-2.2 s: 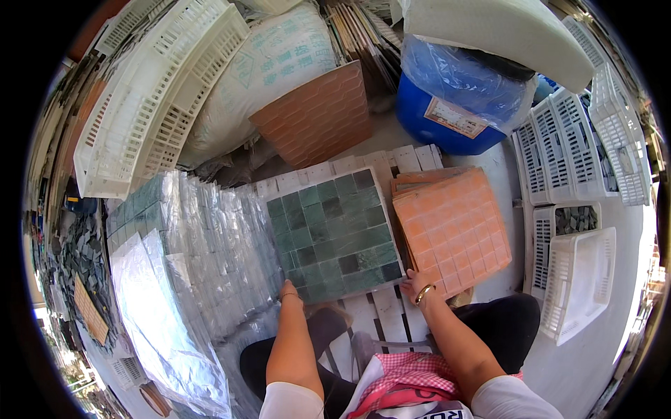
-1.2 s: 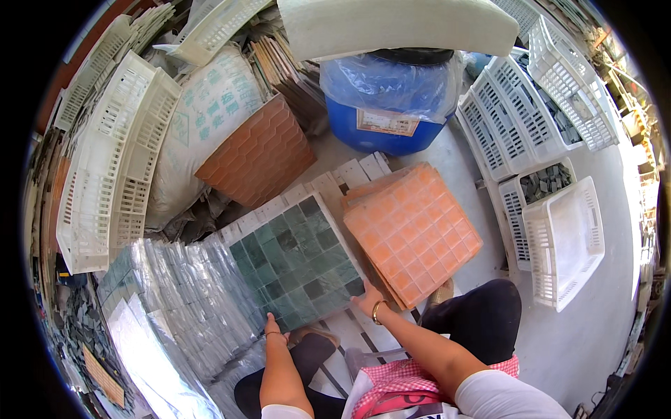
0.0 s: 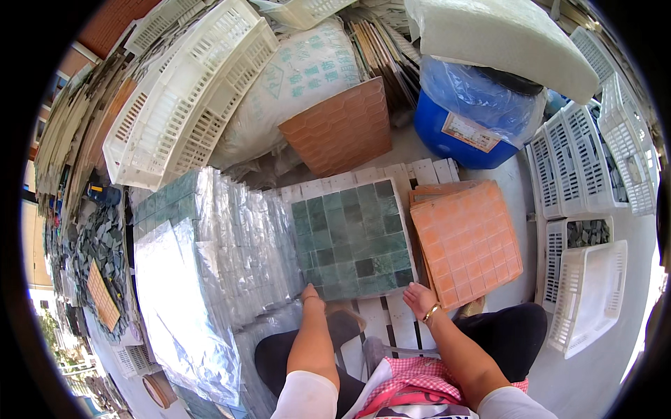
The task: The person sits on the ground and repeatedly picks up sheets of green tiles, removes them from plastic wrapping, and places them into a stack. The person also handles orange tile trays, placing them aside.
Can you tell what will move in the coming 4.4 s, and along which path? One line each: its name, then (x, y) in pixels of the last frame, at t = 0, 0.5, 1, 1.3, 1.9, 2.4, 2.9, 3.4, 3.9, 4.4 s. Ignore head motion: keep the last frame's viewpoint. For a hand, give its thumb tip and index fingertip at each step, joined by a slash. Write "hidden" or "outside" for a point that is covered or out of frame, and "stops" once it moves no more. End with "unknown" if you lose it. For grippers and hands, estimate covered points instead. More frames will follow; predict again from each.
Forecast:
orange grid tile tray: (468, 243) (468, 243) (468, 243) (463, 243) (479, 247) (486, 262) (299, 357) outside outside outside
left hand: (309, 283)/(312, 287) (305, 286)/(310, 290) (310, 280)/(307, 290) (299, 261)/(286, 258) (336, 301)/(328, 289) (378, 342)/(380, 322) outside/(321, 392) outside outside outside
right hand: (411, 283)/(410, 281) (417, 270)/(409, 282) (429, 298)/(425, 303) (443, 297)/(440, 300) (456, 286)/(451, 285) (481, 318)/(484, 299) (436, 418)/(436, 375) (431, 399)/(401, 364) (510, 270)/(516, 260) (510, 266)/(515, 260)

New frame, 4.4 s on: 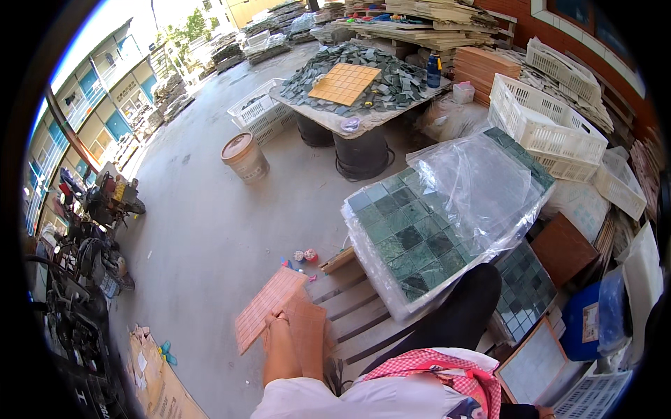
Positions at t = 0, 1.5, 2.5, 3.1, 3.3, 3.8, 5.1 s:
clear plastic sheet: (477, 191) (474, 175) (458, 183) (457, 184) (456, 185) (456, 188) (532, 239)
left hand: (268, 310)/(268, 307) (459, 202)/(455, 199) (395, 160)/(392, 160) (399, 161)/(395, 159) (395, 161)/(387, 157) (404, 177)/(398, 168) (554, 289)/(558, 291)
right hand: (538, 397)/(539, 400) (525, 410)/(525, 418) (525, 416)/outside (524, 415)/outside (524, 417)/outside (525, 416)/outside (555, 330)/(582, 307)

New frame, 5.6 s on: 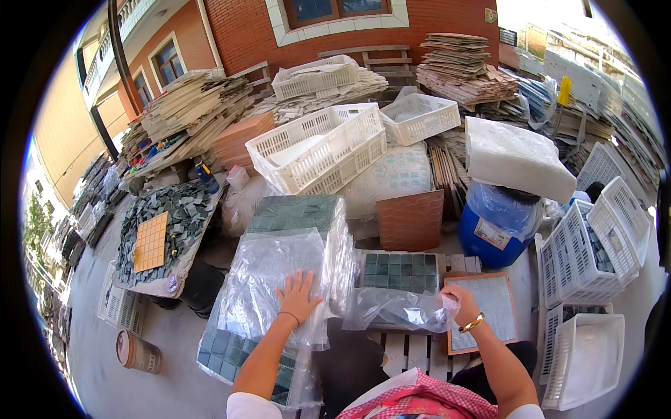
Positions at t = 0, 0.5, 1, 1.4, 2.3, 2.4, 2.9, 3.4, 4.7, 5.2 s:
clear plastic sheet: (398, 311) (438, 324) (422, 314) (405, 299) (401, 288) stops
green mosaic tile sheet with mesh backing: (484, 310) (484, 310) (484, 310) (484, 310) (484, 310) (484, 310) (484, 310) (484, 310) (477, 310) (474, 293)
left hand: (325, 299)/(314, 275) (404, 321)/(390, 274) (402, 294)/(403, 293) (367, 282)/(368, 281) (384, 296)/(375, 278) (387, 302)/(378, 285) unknown
right hand: (440, 300)/(441, 297) (444, 303)/(442, 301) (455, 321)/(459, 317) (458, 281)/(458, 282) (434, 274)/(436, 259) (425, 290)/(425, 274) (443, 293)/(449, 281) (503, 329)/(518, 328) (501, 321)/(505, 321) (480, 314)/(481, 316)

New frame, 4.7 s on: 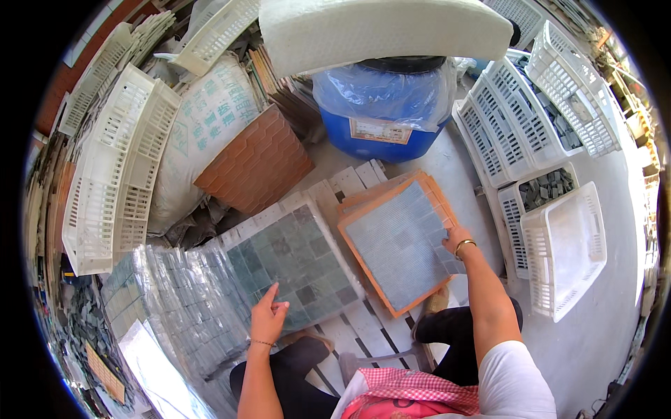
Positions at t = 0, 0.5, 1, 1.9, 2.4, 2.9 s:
green mosaic tile sheet with mesh backing: (404, 244) (384, 261) (378, 321) (318, 320) (299, 280) (296, 268)
left hand: (287, 304)/(277, 285) (400, 271)/(391, 279) (379, 338)/(376, 327) (271, 345)/(270, 340) (266, 300)/(263, 297) (261, 285)/(258, 284)
right hand: (444, 242)/(449, 237) (409, 295)/(412, 292) (401, 325)/(404, 315) (360, 315)/(358, 307) (327, 273)/(333, 267) (324, 259)/(330, 252)

